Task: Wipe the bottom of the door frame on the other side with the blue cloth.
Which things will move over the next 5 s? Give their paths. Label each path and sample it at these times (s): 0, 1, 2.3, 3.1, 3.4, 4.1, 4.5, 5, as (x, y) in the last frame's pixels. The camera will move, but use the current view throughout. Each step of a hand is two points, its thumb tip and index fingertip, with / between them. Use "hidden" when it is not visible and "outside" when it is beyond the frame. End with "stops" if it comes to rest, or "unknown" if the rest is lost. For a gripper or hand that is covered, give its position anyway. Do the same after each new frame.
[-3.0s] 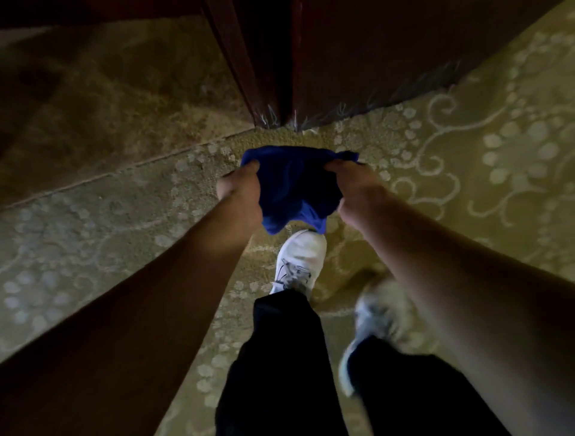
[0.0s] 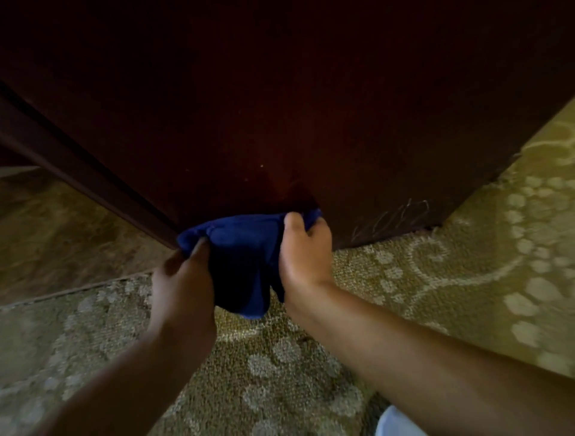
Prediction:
blue cloth: (244, 256) (331, 273) (308, 256) (440, 236) (374, 264) (414, 265) (427, 239) (481, 252)
left hand: (203, 241)/(211, 240) (302, 257)/(295, 263) (257, 232)/(266, 226) (410, 213)/(411, 213) (340, 244)/(335, 246) (387, 253)/(381, 258) (404, 223)/(414, 227) (457, 242)/(455, 246)
right hand: (288, 212)/(287, 216) (359, 249)/(358, 246) (342, 229)/(342, 223) (487, 200)/(486, 193) (409, 230)/(408, 226) (458, 233)/(458, 231) (476, 211)/(467, 213) (514, 226)/(506, 230)

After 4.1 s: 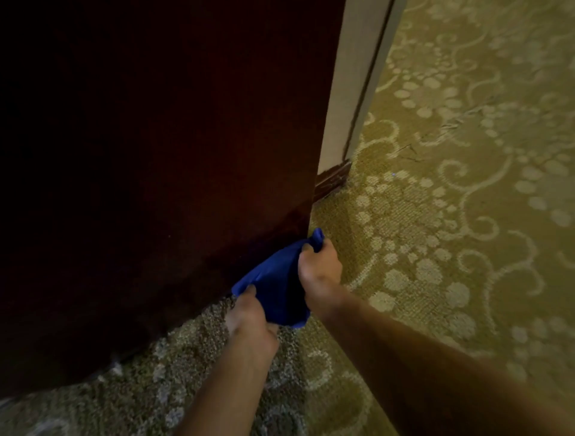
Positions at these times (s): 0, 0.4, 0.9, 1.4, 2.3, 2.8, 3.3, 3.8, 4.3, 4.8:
blue cloth: (279, 283) (269, 264) (325, 257) (307, 255) (316, 226) (315, 228) (327, 210) (324, 215) (328, 240) (261, 263)
left hand: (250, 282)/(251, 283) (241, 256)/(253, 257) (297, 259)/(303, 258) (287, 260)/(289, 256) (296, 222)/(298, 223) (307, 227)/(306, 230) (321, 215)/(308, 217) (325, 225)/(319, 224) (309, 249)/(305, 248) (204, 271)/(222, 263)
right hand: (307, 240)/(312, 234) (309, 221)/(304, 223) (347, 223)/(344, 226) (300, 206)/(292, 208) (312, 167)/(305, 177) (318, 196)/(317, 194) (332, 182)/(328, 177) (335, 178)/(330, 175) (318, 198)/(308, 196) (297, 210)/(298, 204)

